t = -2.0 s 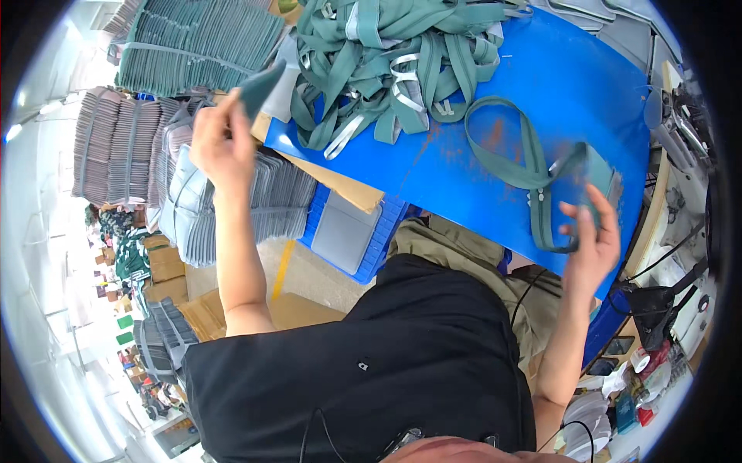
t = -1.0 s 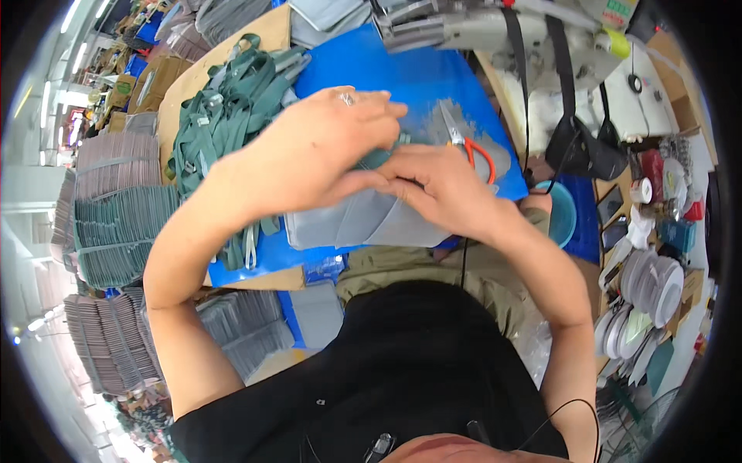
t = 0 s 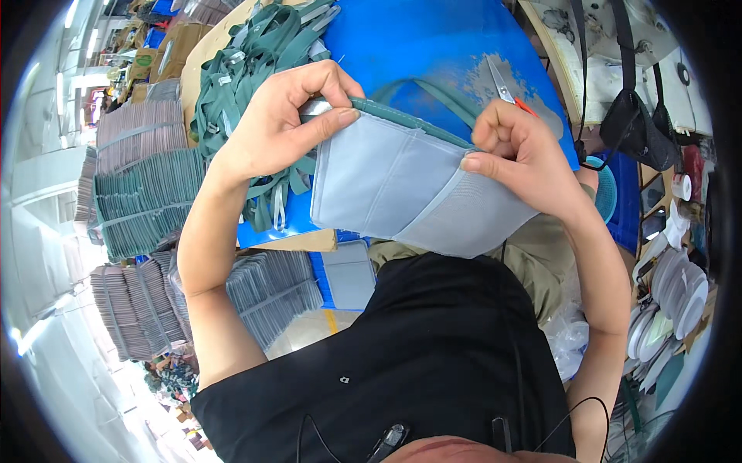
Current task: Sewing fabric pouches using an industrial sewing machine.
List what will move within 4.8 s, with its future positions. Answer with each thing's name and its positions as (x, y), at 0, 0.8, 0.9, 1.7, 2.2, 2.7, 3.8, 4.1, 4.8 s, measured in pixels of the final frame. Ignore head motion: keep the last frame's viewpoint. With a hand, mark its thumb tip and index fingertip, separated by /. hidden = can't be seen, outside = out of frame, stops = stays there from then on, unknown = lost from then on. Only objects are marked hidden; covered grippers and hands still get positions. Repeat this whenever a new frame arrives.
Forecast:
green and gray fabric panel with mesh pocket: (415, 191) (374, 240) (371, 229) (381, 68) (378, 54) (377, 21) outside outside (379, 26)
green zipper loop: (412, 113) (380, 153) (384, 135) hidden hidden (462, 28) (438, 25) (445, 33) (455, 31)
left hand: (353, 119)/(340, 116) (300, 142)/(281, 142) (300, 120)/(280, 120) outside outside (365, 106)/(424, 54) outside (406, 10)/outside (368, 118)/(416, 43)
right hand: (464, 163)/(483, 161) (459, 210)/(476, 203) (460, 198)/(478, 195) (433, 13)/(440, 38) outside/(425, 0) (457, 28)/(445, 32) outside (431, 5)/outside (457, 53)/(446, 24)

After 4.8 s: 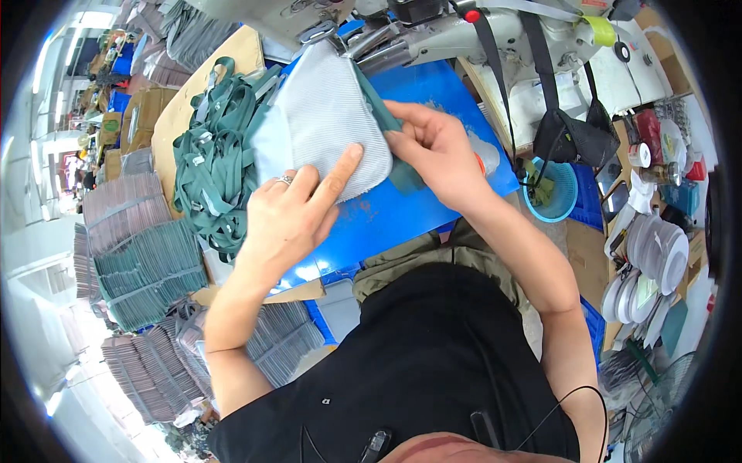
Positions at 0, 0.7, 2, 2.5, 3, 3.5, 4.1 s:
green and gray fabric panel with mesh pocket: (319, 127) (285, 53) (356, 148) (311, 115) (275, 62) (257, 83) (331, 87)
green zipper loop: (380, 116) (359, 114) (385, 134) (396, 190) (356, 129) (366, 128) (388, 115)
left hand: (326, 203)/(348, 143) (276, 96)/(320, 67) (371, 244)/(378, 192) (309, 190)/(362, 141) (275, 106)/(323, 70) (299, 116)/(330, 70) (384, 147)/(364, 95)
right hand: (385, 136)/(374, 107) (357, 89)/(348, 82) (387, 147)/(374, 124) (399, 159)/(387, 134) (359, 91)/(350, 82) (359, 84)/(351, 80) (396, 134)/(385, 112)

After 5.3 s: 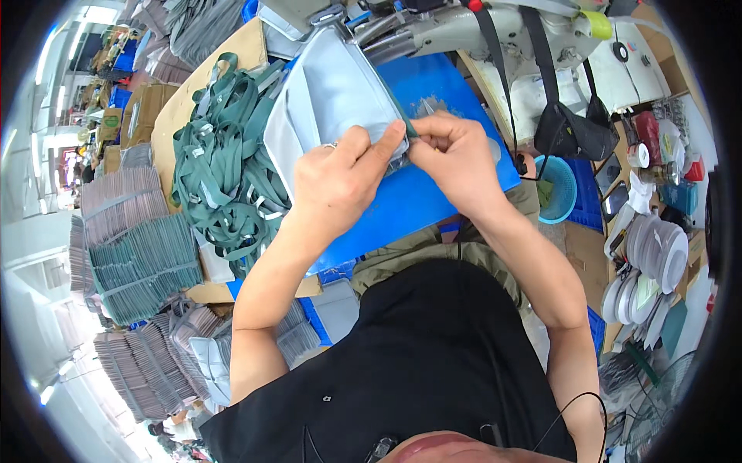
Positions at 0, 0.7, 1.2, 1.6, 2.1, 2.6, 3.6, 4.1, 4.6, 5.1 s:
green and gray fabric panel with mesh pocket: (330, 104) (305, 52) (312, 62) (288, 159) (316, 172) (393, 151) (356, 132) (338, 137) (335, 138) (322, 130)
green zipper loop: (406, 125) (362, 75) (342, 97) (358, 80) (363, 64) (371, 67) hidden hidden hidden hidden
left hand: (375, 157)/(398, 129) (342, 83)/(354, 49) (305, 98)/(338, 65) (307, 84)/(339, 55) (329, 91)/(340, 55) (364, 76)/(357, 73) (311, 121)/(296, 95) (286, 168)/(261, 143) (280, 168)/(256, 143) (267, 154)/(242, 128)
right hand: (409, 145)/(398, 128) (363, 74)/(356, 68) (352, 80)/(356, 73) (360, 77)/(360, 72) (359, 70)/(359, 68) (376, 79)/(370, 72) (365, 66)/(352, 69) (455, 12)/(425, 36) (398, 103)/(394, 88) (390, 106)/(368, 97)

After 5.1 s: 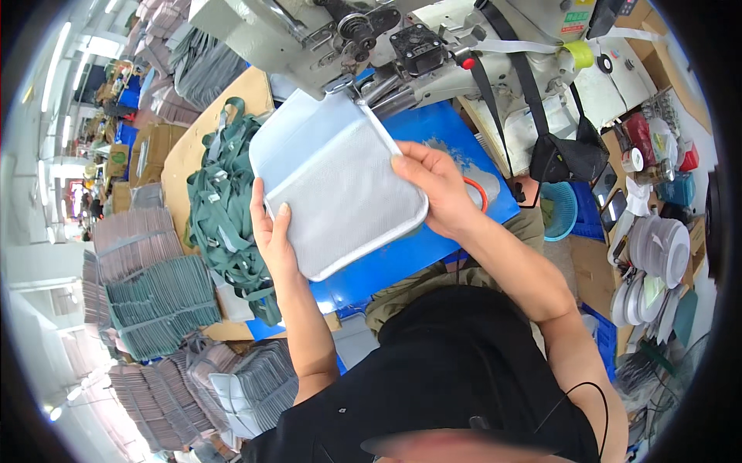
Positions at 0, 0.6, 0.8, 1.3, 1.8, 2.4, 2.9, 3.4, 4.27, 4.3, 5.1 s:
green and gray fabric panel with mesh pocket: (336, 183) (307, 138) (312, 139) (302, 165) (311, 191) (312, 193) (356, 221) (375, 246) (331, 289) (331, 290) (323, 290)
green zipper loop: hidden (356, 182) (357, 188) hidden hidden hidden (304, 227) (351, 205) (324, 233) stops
scissors with red and yellow handles: (473, 191) (473, 191) (473, 191) (473, 191) (449, 193) (410, 188) (465, 204) (444, 181) stops
plain gray fabric panel: (354, 340) (354, 340) (354, 340) (354, 340) (354, 340) (354, 340) (354, 340) (354, 340) (354, 340) (354, 340) (329, 354)
left hand: (286, 206)/(260, 180) (262, 157)/(243, 142) (268, 165)/(261, 148) (284, 202)/(282, 188) (295, 234)/(292, 221) (288, 237)/(283, 225) (334, 292)/(320, 265) (387, 231)/(375, 239) (378, 333)/(370, 328) (380, 334)/(368, 328) (366, 345)/(353, 339)
right hand: (397, 161)/(376, 151) (519, 50)/(515, 26) unknown

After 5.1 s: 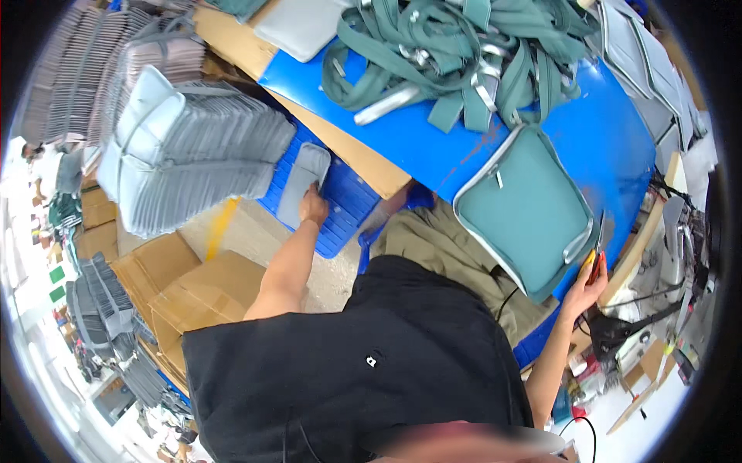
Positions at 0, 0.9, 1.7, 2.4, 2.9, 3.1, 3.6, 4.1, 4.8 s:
green and gray fabric panel with mesh pocket: (524, 214) (524, 214) (524, 214) (566, 167) (598, 242) (598, 260) (599, 266) (600, 272) hidden
green zipper loop: (554, 160) (554, 160) (554, 160) (567, 177) (599, 257) (597, 273) (598, 278) (602, 287) hidden
plain gray fabric panel: (304, 185) (555, 301) (527, 295) (515, 218) (548, 267) (546, 274) (543, 275) (541, 278) (582, 256)
left hand: (319, 202)/(314, 183) (539, 316)/(576, 301) (569, 224)/(555, 223) (535, 138)/(529, 133) (558, 224)/(568, 219) (558, 241)/(568, 241) (559, 249)/(567, 249) (564, 248)/(566, 251) (673, 208)/(673, 197)
right hand: (591, 264)/(604, 259) (590, 307)/(604, 266) (584, 268)/(589, 281) (566, 194)/(567, 192) (582, 272)/(590, 270) (579, 281)/(588, 279) (579, 285)/(589, 285) (579, 291)/(591, 296) (630, 297)/(621, 292)

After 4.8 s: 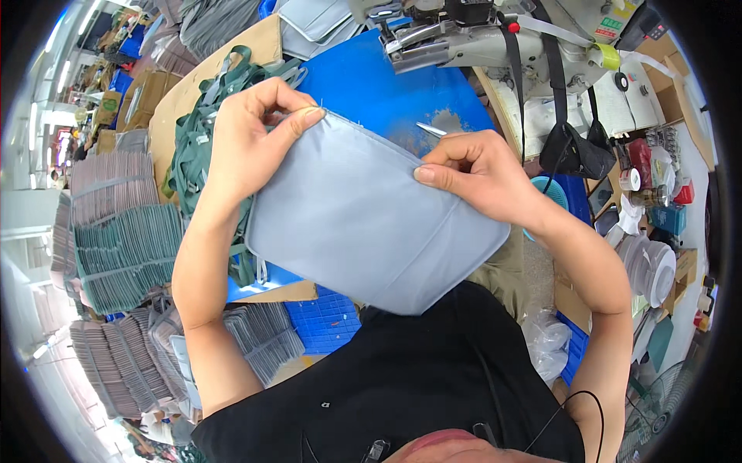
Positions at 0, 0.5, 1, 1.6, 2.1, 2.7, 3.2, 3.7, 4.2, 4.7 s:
plain gray fabric panel: (371, 214) (348, 160) (348, 146) (356, 120) (369, 94) (377, 97) stops
left hand: (315, 114)/(304, 115) (347, 38)/(344, 33) (350, 23)/(355, 8) (366, 16)/(364, 10) (367, 166)/(357, 146) (397, 277)/(407, 261) (394, 284)/(396, 278) (401, 277)/(407, 264) (402, 270)/(409, 252) (398, 272)/(407, 254)
right hand: (418, 176)/(424, 178) (404, 90)/(401, 109) (400, 75)/(396, 92) (410, 70)/(402, 77) (411, 58)/(404, 67) (513, 213)/(512, 213) (506, 250)/(507, 237) (507, 276)/(509, 276) (515, 209)/(524, 187) (496, 205)/(502, 190)

